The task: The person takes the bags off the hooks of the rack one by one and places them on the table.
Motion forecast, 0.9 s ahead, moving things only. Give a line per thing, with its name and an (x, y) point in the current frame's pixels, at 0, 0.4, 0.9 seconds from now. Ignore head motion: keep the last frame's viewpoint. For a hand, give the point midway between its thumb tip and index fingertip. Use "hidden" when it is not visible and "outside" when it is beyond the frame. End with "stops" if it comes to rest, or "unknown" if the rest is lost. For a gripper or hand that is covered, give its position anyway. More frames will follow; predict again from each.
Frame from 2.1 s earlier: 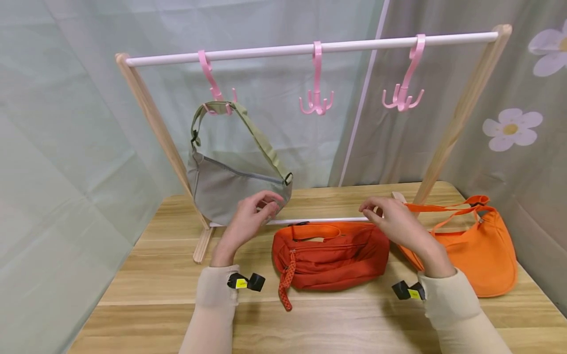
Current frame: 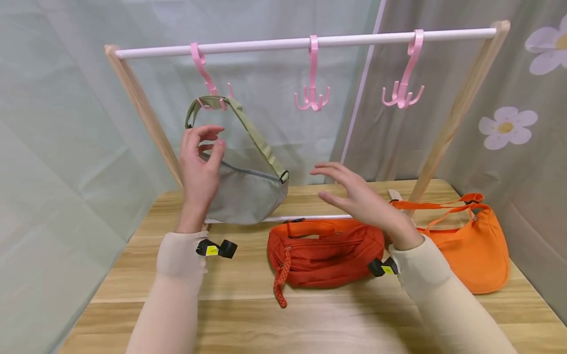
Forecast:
left hand: (211, 135) (205, 122) (196, 105)
right hand: (304, 184) (296, 177) (286, 167)

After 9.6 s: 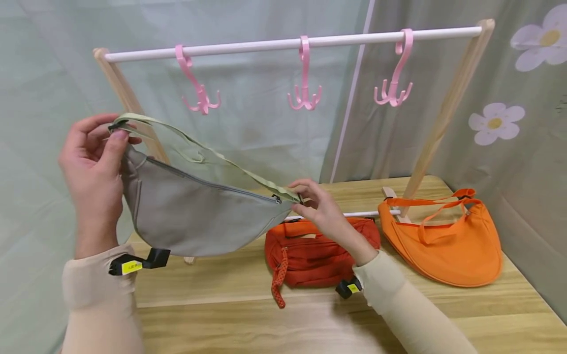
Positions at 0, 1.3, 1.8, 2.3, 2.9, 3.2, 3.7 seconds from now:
gray shoulder bag with green strap: hidden (180, 232) (182, 249) (188, 260) (198, 267) (202, 270) (205, 270)

